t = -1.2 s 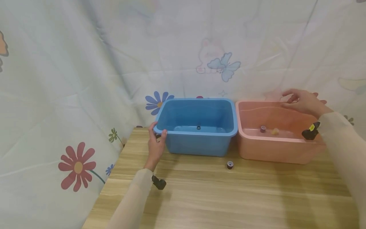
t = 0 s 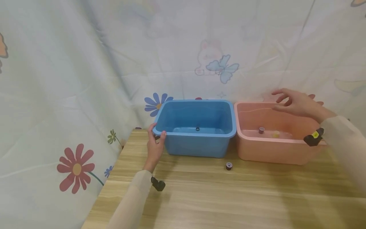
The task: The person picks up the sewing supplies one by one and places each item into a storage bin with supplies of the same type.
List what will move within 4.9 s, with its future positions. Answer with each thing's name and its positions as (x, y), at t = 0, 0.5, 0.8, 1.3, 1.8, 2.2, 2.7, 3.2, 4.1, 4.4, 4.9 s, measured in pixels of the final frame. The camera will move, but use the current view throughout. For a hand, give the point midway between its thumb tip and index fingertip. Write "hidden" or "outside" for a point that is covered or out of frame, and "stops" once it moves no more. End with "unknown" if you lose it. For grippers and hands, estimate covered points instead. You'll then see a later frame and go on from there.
right hand: (265, 102) (264, 110) (262, 115) (252, 120) (244, 131) (239, 143) (233, 155) (228, 163) (224, 165) stops

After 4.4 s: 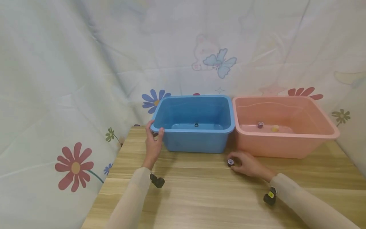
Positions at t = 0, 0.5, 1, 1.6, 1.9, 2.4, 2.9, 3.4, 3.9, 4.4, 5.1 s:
dark purple thread spool: (230, 163) (231, 163) (232, 164) (229, 163) (228, 161) (227, 157) (228, 154) (232, 144) (237, 129) (241, 115) (251, 103)
right hand: (224, 163) (224, 163) (225, 164) (222, 163) (222, 161) (221, 158) (222, 155) (225, 145) (231, 131) (236, 119) (243, 107)

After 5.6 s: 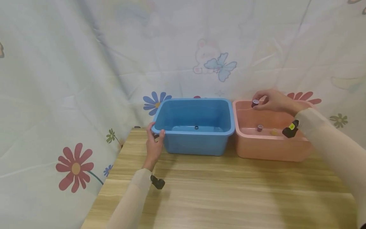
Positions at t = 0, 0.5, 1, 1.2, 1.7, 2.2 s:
dark purple thread spool: (255, 103) (256, 103) (248, 129) stops

